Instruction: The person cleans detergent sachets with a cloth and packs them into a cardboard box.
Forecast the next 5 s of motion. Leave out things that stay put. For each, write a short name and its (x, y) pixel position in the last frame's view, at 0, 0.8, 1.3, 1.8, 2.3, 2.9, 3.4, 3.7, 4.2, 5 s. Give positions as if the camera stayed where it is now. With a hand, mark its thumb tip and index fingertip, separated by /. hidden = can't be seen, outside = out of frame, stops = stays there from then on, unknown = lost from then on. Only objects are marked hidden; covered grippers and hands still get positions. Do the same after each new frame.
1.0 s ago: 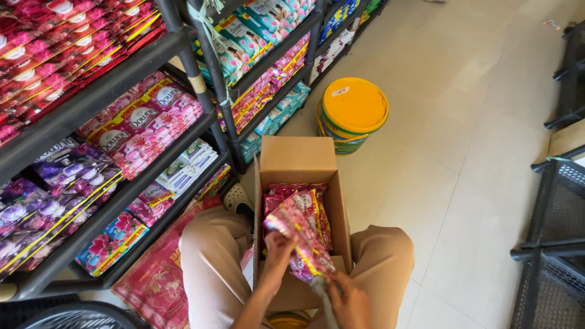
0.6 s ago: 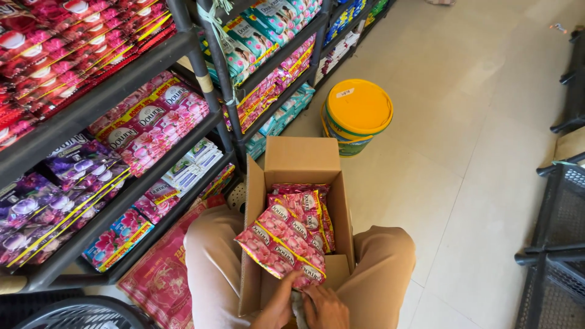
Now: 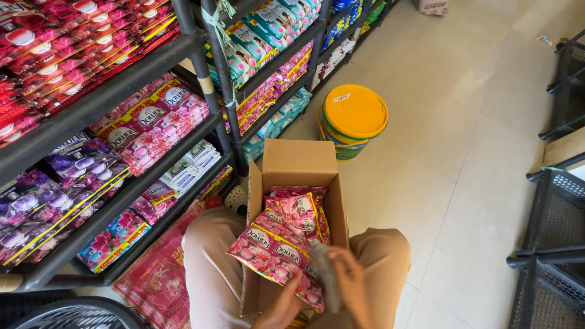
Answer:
pink Downy sachet strip: (277, 259) (271, 248) (272, 250) (272, 253) (286, 254) (285, 251) (288, 251) (284, 252) (286, 262) (289, 251)
grey cleaning cloth: (325, 276) (294, 286) (293, 289) (286, 281) (303, 259) (296, 263) (301, 264) (290, 279) (298, 258) (292, 268)
left hand: (298, 273)/(307, 263) (287, 268)/(299, 262) (286, 272)/(299, 265) (264, 266)/(282, 259) (292, 270)/(292, 260) (276, 263)/(294, 258) (281, 262)/(285, 249) (274, 253)/(288, 250) (283, 266)/(294, 265) (275, 259)/(293, 253)
right hand: (330, 259)/(326, 254) (295, 271)/(296, 257) (295, 272)/(294, 259) (287, 272)/(287, 260) (303, 252)/(305, 241) (298, 255)/(298, 242) (300, 250)/(300, 238) (288, 271)/(289, 257) (298, 253)/(299, 240) (291, 269)/(292, 256)

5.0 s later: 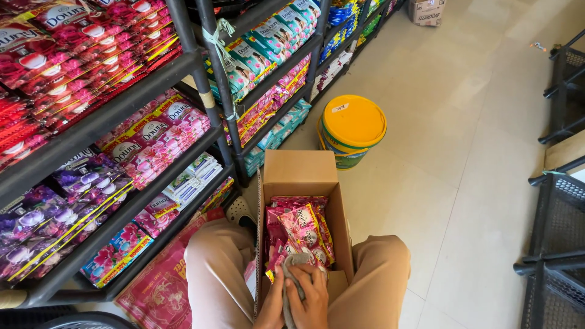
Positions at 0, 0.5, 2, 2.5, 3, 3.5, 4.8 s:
pink Downy sachet strip: (289, 261) (287, 272) (291, 267) (294, 275) (292, 271) (292, 264) (311, 241)
grey cleaning cloth: (292, 279) (292, 276) (299, 309) (304, 308) (311, 302) (300, 296) (328, 278)
left hand: (275, 270)/(294, 264) (278, 278)/(303, 275) (270, 259)/(293, 258) (283, 264)/(297, 265) (272, 244)/(271, 243) (311, 252)/(304, 236) (307, 205)/(299, 212)
right hand: (291, 279)/(293, 266) (290, 268)/(292, 257) (297, 312)/(301, 280) (298, 307)/(298, 284) (310, 288)/(311, 283) (300, 292)/(301, 278) (329, 270)/(350, 249)

